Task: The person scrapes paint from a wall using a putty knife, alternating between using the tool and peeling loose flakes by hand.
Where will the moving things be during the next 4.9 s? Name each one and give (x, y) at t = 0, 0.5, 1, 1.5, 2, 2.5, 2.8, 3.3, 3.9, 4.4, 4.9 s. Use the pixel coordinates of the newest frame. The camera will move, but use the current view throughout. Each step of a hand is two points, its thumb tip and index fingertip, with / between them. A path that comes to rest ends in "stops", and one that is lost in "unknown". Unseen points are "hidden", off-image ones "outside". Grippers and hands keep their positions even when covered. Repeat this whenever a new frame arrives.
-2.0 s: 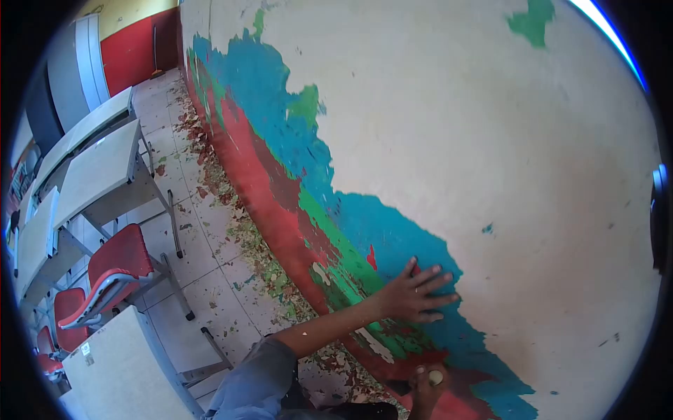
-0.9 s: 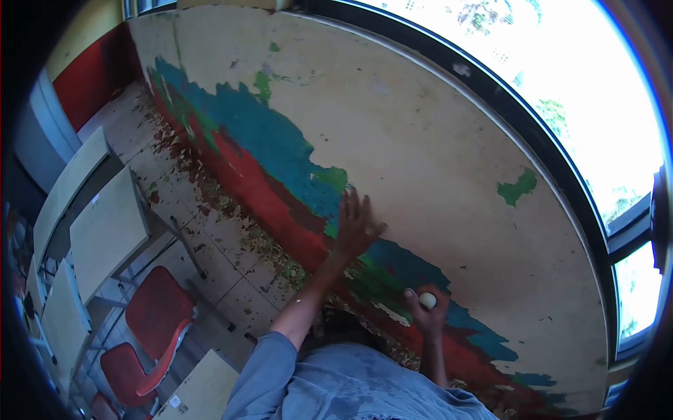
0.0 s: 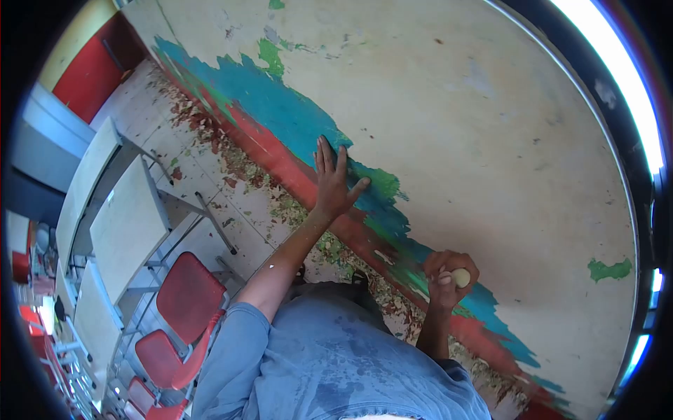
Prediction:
putty knife with pale handle: (459, 277) (385, 310) (369, 190) (381, 190) (369, 191) (378, 198) (388, 204) (383, 198) (375, 191) (407, 217) (378, 204)
left hand: (369, 181)/(338, 144) (339, 146)/(313, 122) (361, 145)/(351, 116) (357, 147)/(349, 118) stops
right hand: (443, 276)/(445, 270) (371, 305)/(388, 298) (394, 241)/(405, 231) (392, 230)/(398, 228) (376, 236)/(386, 232) (378, 247)/(384, 249) (408, 242)/(411, 249) (392, 247)/(399, 242) (392, 222)/(390, 229) (440, 281)/(439, 266) (408, 269)/(396, 251)

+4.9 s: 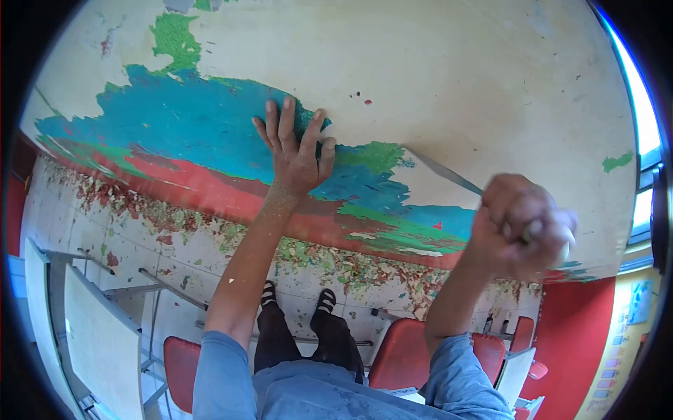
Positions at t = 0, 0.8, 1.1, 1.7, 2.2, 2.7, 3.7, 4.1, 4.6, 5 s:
putty knife with pale handle: (471, 187) (484, 200) (490, 187) (470, 187) (466, 186) (484, 191) (407, 175) (391, 170) (348, 164) (347, 169)
left hand: (335, 141)/(318, 109) (354, 153)/(355, 119) (356, 153)/(354, 119) (356, 153)/(359, 121) (356, 152)/(360, 121) (354, 150)/(357, 119) (358, 162)/(345, 116) (328, 159)/(314, 116) stops
right hand: (570, 248)/(542, 236) (556, 265)/(534, 260) (501, 237)/(518, 239) (507, 203)/(513, 216) (527, 221)/(504, 235) (536, 218)/(521, 226) (463, 189)/(451, 188) (478, 192)/(463, 202) (430, 182)/(417, 184) (419, 187)/(414, 187)

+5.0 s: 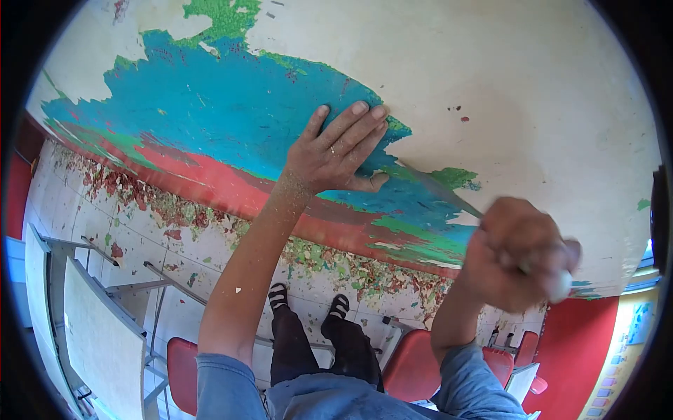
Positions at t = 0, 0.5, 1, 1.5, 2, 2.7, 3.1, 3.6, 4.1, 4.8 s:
putty knife with pale handle: (466, 207) (451, 197) (464, 203) (504, 198) (561, 201) (414, 197) (425, 201) (427, 201) (430, 206) (413, 203)
right hand: (550, 244)/(541, 242) (548, 259)/(536, 240) (558, 245)/(531, 250) (617, 252)/(583, 264) unknown

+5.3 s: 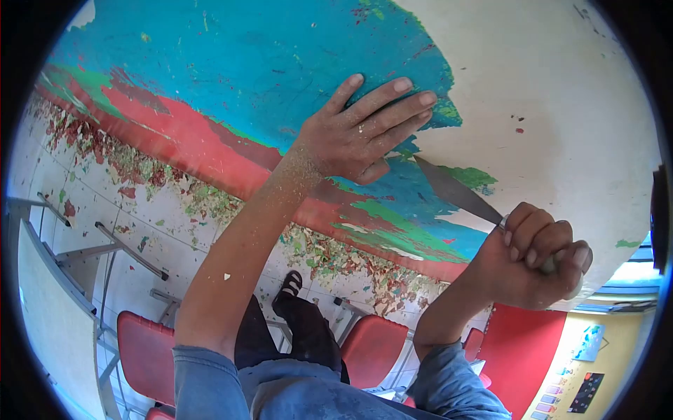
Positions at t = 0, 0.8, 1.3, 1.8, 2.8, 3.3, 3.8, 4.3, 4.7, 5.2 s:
putty knife with pale handle: (483, 209) (481, 201) (419, 180) (415, 197) (461, 213) (493, 215) (498, 214) (524, 225) (524, 225) (542, 227)
left hand: (378, 141)/(417, 112) (381, 145)/(426, 115) (385, 142)/(428, 112) (384, 154)/(425, 118) (383, 151)/(429, 121) (380, 149)/(424, 118) (381, 146)/(425, 117) (442, 177)/(460, 128) (439, 184)/(457, 136) (439, 180)/(458, 137)
right hand: (576, 255)/(550, 263) (567, 237)/(542, 256) (398, 161)/(409, 146) (443, 152)/(470, 174) (503, 203)/(514, 217) (544, 225)/(546, 223) (523, 218)/(539, 204) (583, 261)/(585, 258) (605, 249)/(584, 263) (582, 263)/(582, 259)

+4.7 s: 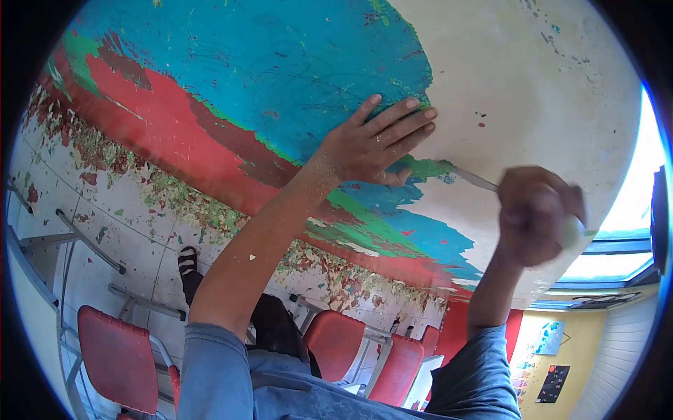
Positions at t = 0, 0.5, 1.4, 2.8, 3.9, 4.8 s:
putty knife with pale handle: (488, 186) (502, 192) (499, 197) (511, 209) (491, 199) (472, 194)
right hand: (556, 199)/(540, 214) (539, 217)/(538, 216) (538, 219)/(541, 219) (560, 228)/(545, 243) (540, 223)/(540, 211) (558, 230)/(543, 236)

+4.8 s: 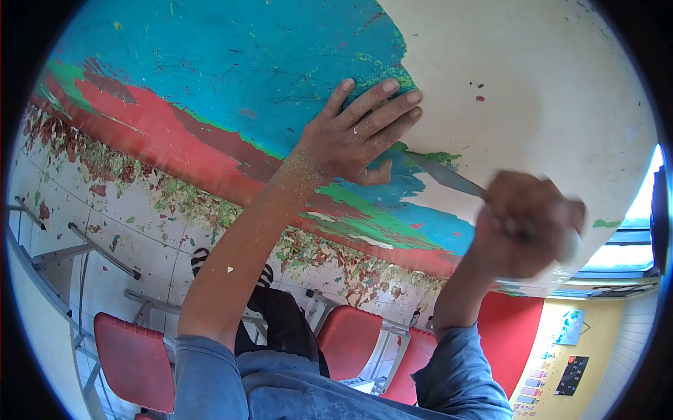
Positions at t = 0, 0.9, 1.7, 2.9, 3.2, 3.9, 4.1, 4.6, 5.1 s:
putty knife with pale handle: (471, 188) (472, 191) (445, 182) (409, 172) (433, 185) (457, 183) (441, 180) (460, 189) (425, 179)
left hand: (387, 158)/(418, 115) (373, 155)/(394, 117) (375, 161)/(374, 113) (363, 161)/(347, 107) (364, 160)/(350, 104) (392, 162)/(371, 106) (390, 166)/(367, 109) unknown
right hand: (583, 237)/(564, 243) (560, 223)/(538, 226) (545, 204)/(519, 220) (526, 206)/(495, 223) (535, 239)/(506, 248) (561, 227)/(543, 224) (540, 241)/(537, 236) (540, 231)/(522, 235) (528, 217)/(510, 228)

